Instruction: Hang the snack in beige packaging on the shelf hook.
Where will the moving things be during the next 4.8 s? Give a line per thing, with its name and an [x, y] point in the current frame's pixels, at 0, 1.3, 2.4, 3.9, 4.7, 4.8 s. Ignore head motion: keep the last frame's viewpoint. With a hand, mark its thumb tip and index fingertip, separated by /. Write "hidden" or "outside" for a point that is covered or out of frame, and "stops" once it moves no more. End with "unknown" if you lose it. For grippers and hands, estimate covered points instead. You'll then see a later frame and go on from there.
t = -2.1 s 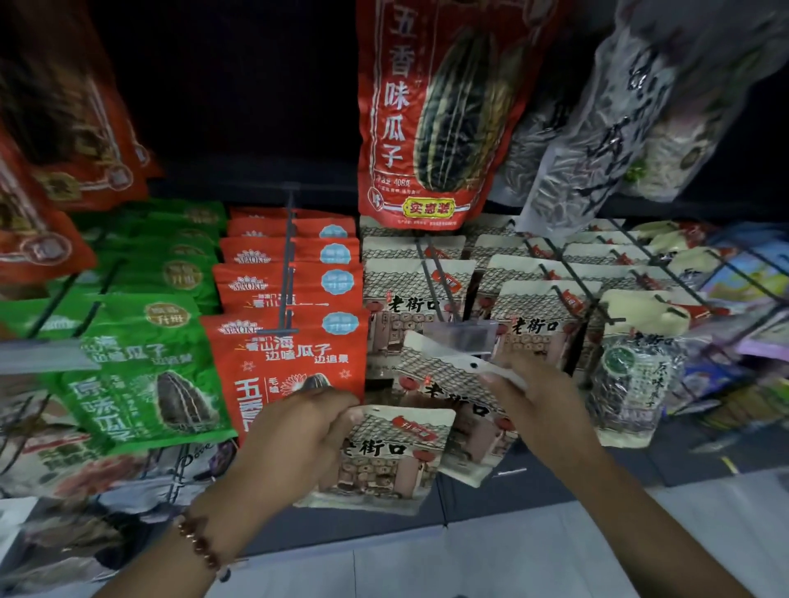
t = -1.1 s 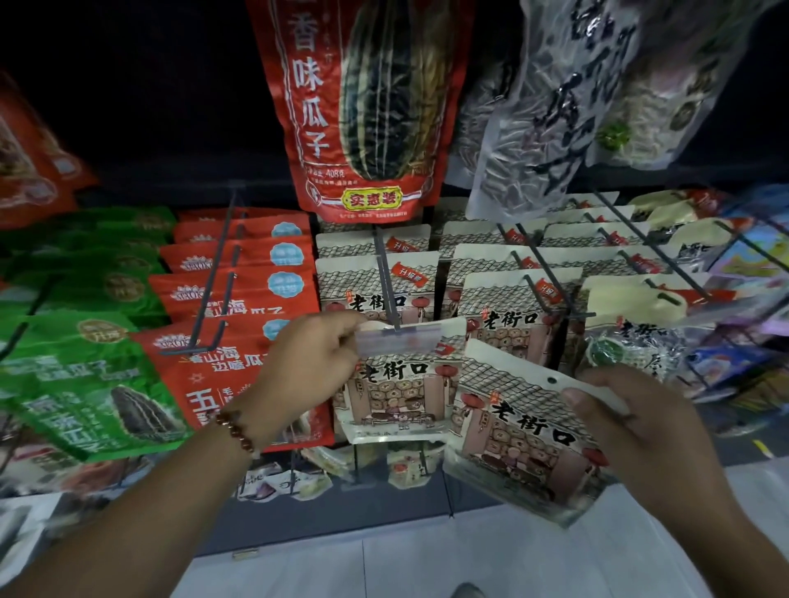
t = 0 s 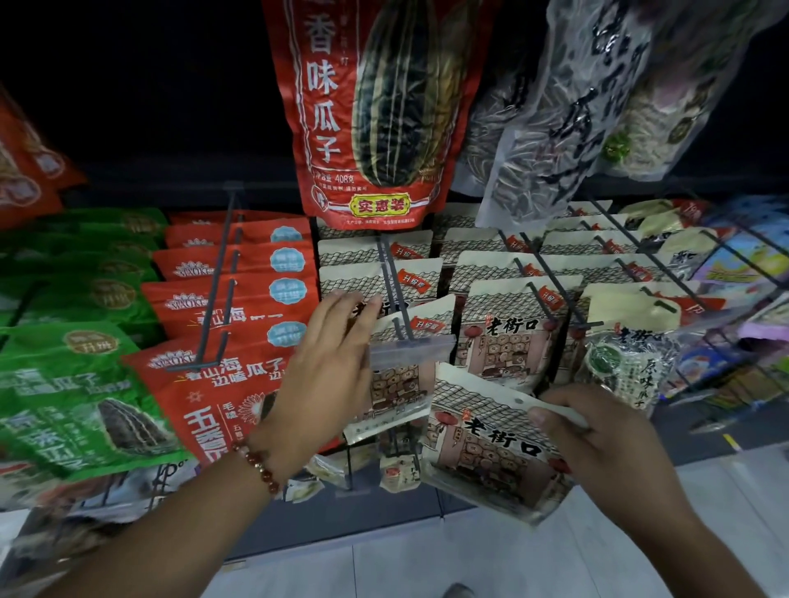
beige snack bag with storefront print: [397, 370] [371, 373] stops
beige snack bag with storefront print: [496, 444] [528, 432] [492, 385] [490, 357] [485, 383] [485, 383]
cream sunflower seed bag with red corner: [629, 351] [629, 351] [629, 351] [629, 351] [641, 371] [643, 370]
left hand: [360, 358]/[369, 298] [541, 382]/[523, 390] [505, 314]/[503, 305] [623, 399]/[626, 342] [643, 344]/[634, 292] [645, 343]/[636, 290]
right hand: [535, 414]/[535, 412] [589, 383]/[578, 381] [556, 305]/[552, 302] [700, 391]/[714, 342] [706, 312]/[711, 308] [713, 316]/[717, 314]

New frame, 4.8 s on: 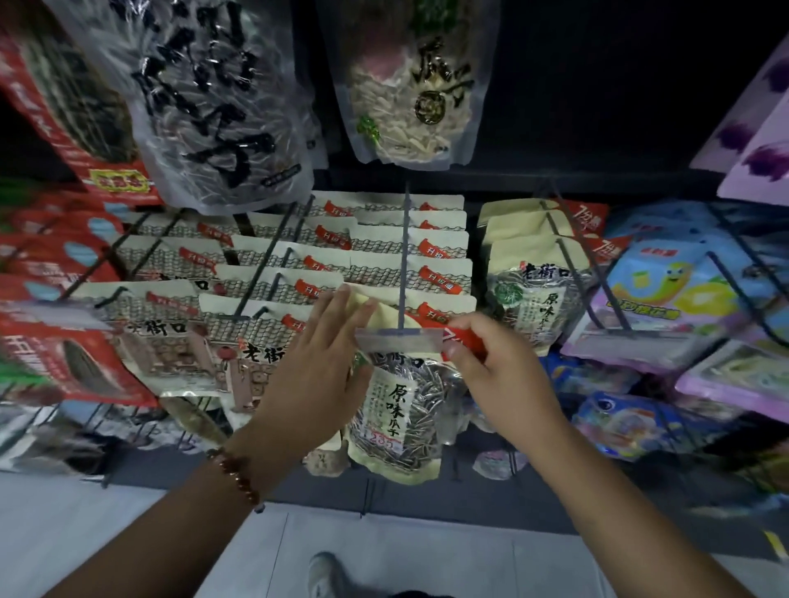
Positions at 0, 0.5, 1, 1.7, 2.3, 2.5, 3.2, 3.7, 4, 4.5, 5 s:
cream sunflower seed bag with red corner: [404, 392] [459, 438] [468, 457] [544, 431] [588, 378] [583, 373] [579, 368] [570, 381] [569, 371] [555, 333] [559, 344]
left hand: [371, 358]/[368, 295] [398, 380]/[399, 363] [427, 417]/[428, 417] [539, 370]/[527, 380] [578, 321]/[568, 330] [586, 319]/[573, 323] [574, 323]/[580, 313] [562, 323]/[564, 326] [565, 309]/[560, 318] [539, 301]/[550, 284] [551, 368]/[546, 309]
right hand: [446, 340]/[442, 337] [503, 389]/[492, 388] [512, 412]/[505, 409] [620, 394]/[618, 391] [660, 329]/[670, 334] [647, 314]/[652, 319] [641, 318]/[643, 323] [637, 320]/[633, 324] [636, 316]/[635, 316] [617, 292]/[611, 296] [639, 328]/[637, 289]

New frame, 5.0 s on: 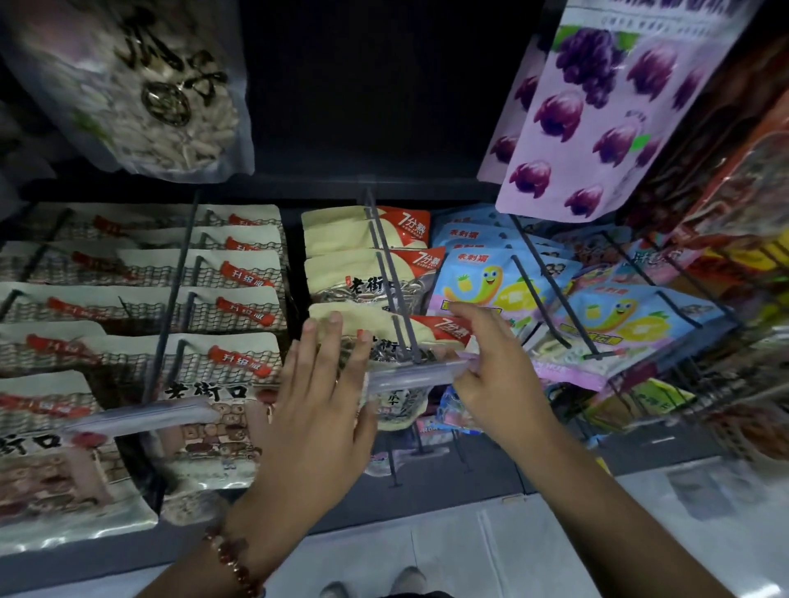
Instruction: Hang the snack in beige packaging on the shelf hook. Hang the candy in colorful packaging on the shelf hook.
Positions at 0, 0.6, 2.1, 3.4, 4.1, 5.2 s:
cream sunflower seed bag with red corner: [388, 364] [363, 367] stops
light blue marshmallow bag with banana cartoon: [616, 330] [616, 330] [616, 330] [634, 376] [563, 414] [544, 399]
left hand: [367, 401]/[359, 336] [393, 476]/[383, 406] [674, 331]/[665, 267] [695, 347]/[670, 338] [581, 380]/[573, 371] [554, 343]/[535, 339]
right hand: [447, 346]/[445, 304] [475, 430]/[495, 365] [734, 360]/[751, 297] [737, 348]/[727, 353] [648, 367]/[656, 384] [598, 324]/[595, 338]

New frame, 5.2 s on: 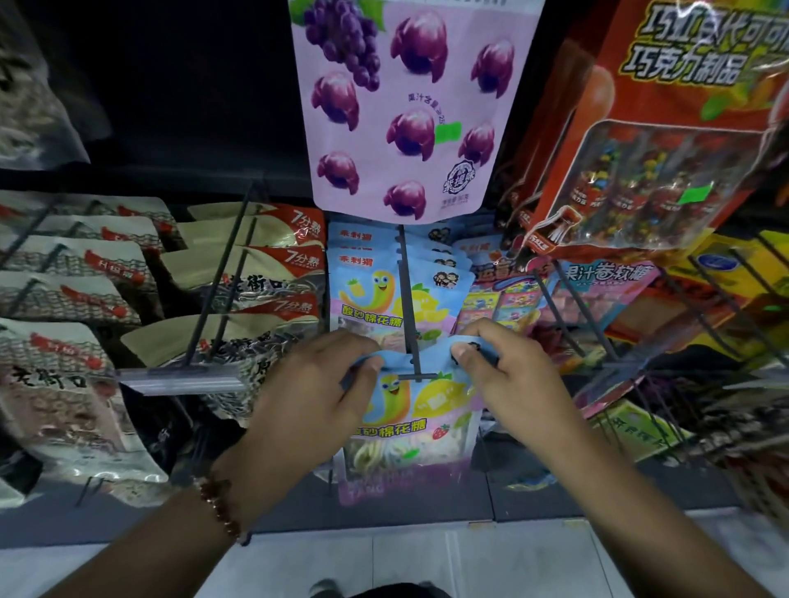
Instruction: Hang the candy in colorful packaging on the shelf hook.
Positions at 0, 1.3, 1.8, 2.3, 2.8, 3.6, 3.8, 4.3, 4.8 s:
light blue marshmallow bag with banana cartoon: [409, 419] [395, 360] [381, 366] stops
blue and pink lucky box candy bag: [629, 364] [629, 364] [629, 364] [629, 364] [629, 364] [673, 388] [685, 400] [703, 436] [663, 447]
left hand: [376, 357]/[380, 352] [355, 408]/[372, 361] [408, 450]/[419, 387] [576, 446]/[571, 383] [717, 403]/[688, 329] [666, 350]/[654, 337] [680, 370]/[669, 350] [713, 394]/[691, 367] [678, 398]/[668, 406]
right hand: [456, 341]/[454, 356] [459, 381]/[493, 328] [476, 416]/[503, 363] [631, 426]/[625, 387] [746, 394]/[766, 393] [733, 376]/[737, 308] [748, 368]/[754, 312] outside [747, 416]/[727, 413]

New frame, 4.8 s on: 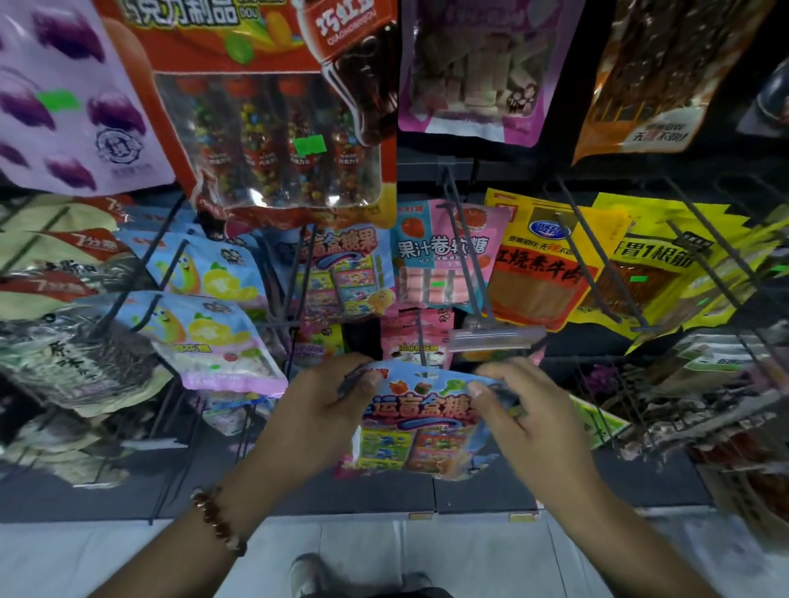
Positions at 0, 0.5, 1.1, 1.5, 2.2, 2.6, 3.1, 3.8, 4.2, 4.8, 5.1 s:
blue and pink lucky box candy bag: [419, 419] [319, 410] [305, 365] [313, 338] [315, 328] [327, 329] stops
left hand: [384, 364]/[391, 373] [257, 363]/[271, 360] [247, 316]/[250, 309] [255, 293]/[263, 281] [238, 309]/[248, 284] [229, 379]/[239, 325] [243, 464]/[249, 396] [188, 587]/[191, 498] [134, 590]/[137, 501] [212, 486]/[220, 430] [265, 490]/[268, 444]
right hand: [474, 383]/[470, 382] [360, 362]/[357, 360] [342, 308]/[339, 313] [343, 285]/[345, 289] [341, 298]/[371, 254] [339, 369]/[394, 318] [318, 445]/[372, 383] outside/[347, 534] outside/[279, 516] [256, 483]/[283, 427] [305, 461]/[320, 419]

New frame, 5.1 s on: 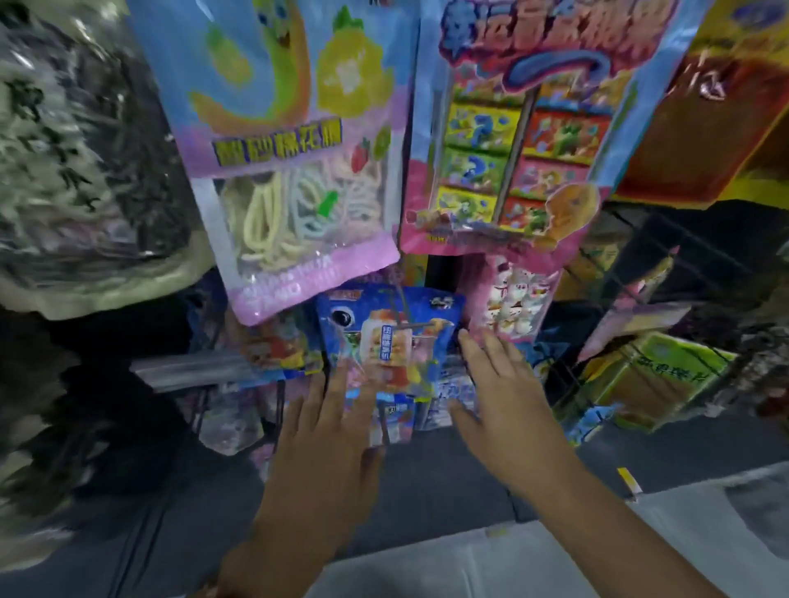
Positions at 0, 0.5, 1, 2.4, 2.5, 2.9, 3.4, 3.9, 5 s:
dark blue gumball machine candy bag: [388, 343] [387, 342] [384, 365] [228, 468] [244, 443] [238, 425] [246, 377] stops
left hand: [381, 454]/[374, 381] [361, 404]/[363, 372] [365, 406]/[336, 358] [203, 521]/[117, 455] unknown
right hand: [447, 390]/[466, 319] [408, 382]/[449, 332] [413, 374]/[407, 358] [287, 441]/[279, 438] [285, 431]/[271, 425] [287, 392]/[284, 375] [292, 364]/[291, 355] [292, 440]/[319, 387] [299, 458]/[296, 455]

